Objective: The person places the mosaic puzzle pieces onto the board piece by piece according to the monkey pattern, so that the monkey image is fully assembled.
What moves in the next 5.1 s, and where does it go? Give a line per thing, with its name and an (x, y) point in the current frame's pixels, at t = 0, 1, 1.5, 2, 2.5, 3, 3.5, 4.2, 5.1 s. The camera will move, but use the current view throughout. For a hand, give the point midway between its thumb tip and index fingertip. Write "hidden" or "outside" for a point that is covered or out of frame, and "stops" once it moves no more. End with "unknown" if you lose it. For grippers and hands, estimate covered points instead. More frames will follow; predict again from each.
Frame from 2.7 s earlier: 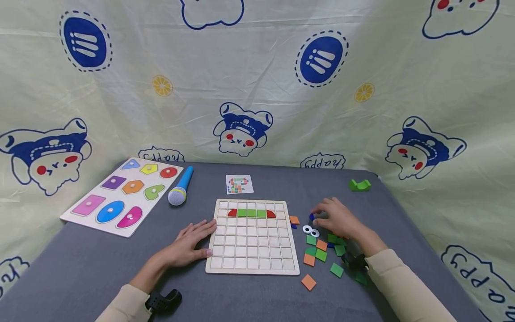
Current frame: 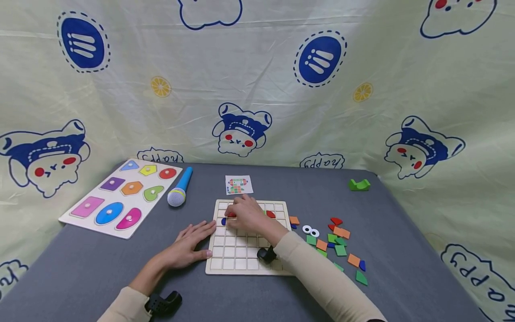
orange square tile: (294, 220) (294, 220) (294, 220) (294, 220) (294, 219) (283, 219) (254, 223) (234, 221) (231, 221)
right hand: (237, 219) (296, 216) (305, 219) (304, 220) (304, 219) (293, 220) (266, 223) (247, 220) (243, 221)

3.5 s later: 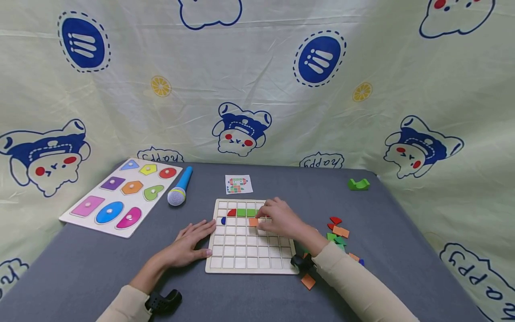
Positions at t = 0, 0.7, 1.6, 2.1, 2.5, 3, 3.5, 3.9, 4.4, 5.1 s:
orange square tile: (253, 222) (234, 220) stops
round eye tile: (306, 229) (306, 229) (306, 229) (306, 229) (306, 229) (306, 229) (306, 229) (307, 229) (306, 228) (286, 225)
right hand: (266, 222) (247, 220) (243, 220) (249, 218) (270, 217) (298, 220) (311, 225) (314, 226) (315, 227) (295, 225)

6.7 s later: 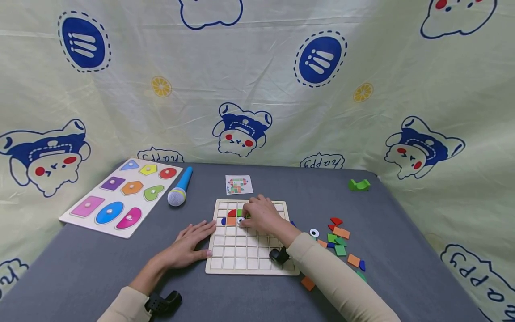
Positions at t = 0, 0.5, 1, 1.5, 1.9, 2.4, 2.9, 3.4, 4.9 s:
round eye tile: (314, 233) (314, 233) (314, 233) (314, 233) (314, 232) (314, 233) (314, 232) (300, 229) (261, 221)
right hand: (251, 221) (255, 220) (284, 219) (311, 223) (323, 228) (323, 230) (322, 231) (308, 228) (271, 220)

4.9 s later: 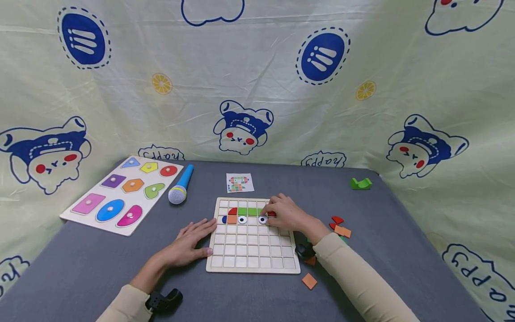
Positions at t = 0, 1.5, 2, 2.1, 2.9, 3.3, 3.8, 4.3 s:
orange square tile: (311, 261) (311, 261) (311, 259) (311, 259) (298, 250) (285, 234) (275, 220) (272, 219)
right hand: (272, 218) (314, 252) (316, 256) (316, 256) (306, 250) (294, 233) (284, 220) (281, 218)

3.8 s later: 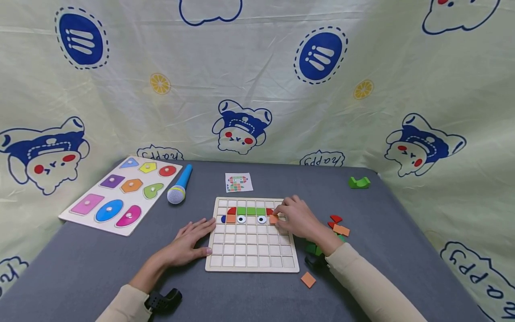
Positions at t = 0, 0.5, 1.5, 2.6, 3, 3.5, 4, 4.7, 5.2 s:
right hand: (283, 219) (279, 218) (282, 219) (316, 227) (305, 230) (301, 223) (302, 228) (308, 229) (304, 229)

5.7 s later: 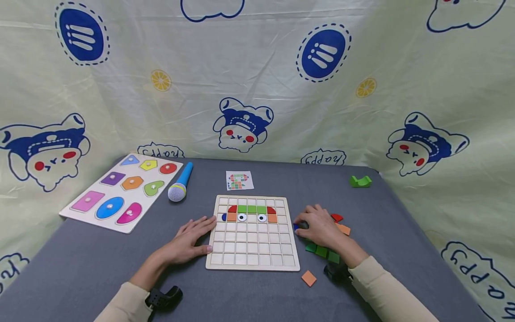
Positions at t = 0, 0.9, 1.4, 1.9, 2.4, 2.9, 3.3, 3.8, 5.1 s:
blue semicircle tile: (297, 227) (281, 217) stops
red quarter-circle tile: (337, 217) (337, 217) (337, 217) (337, 217) (337, 217) (337, 217) (337, 217) (337, 217) (323, 220)
right hand: (303, 227) (288, 217) (289, 219) (291, 221) (297, 220) (317, 220) (339, 217) (349, 220) (332, 220)

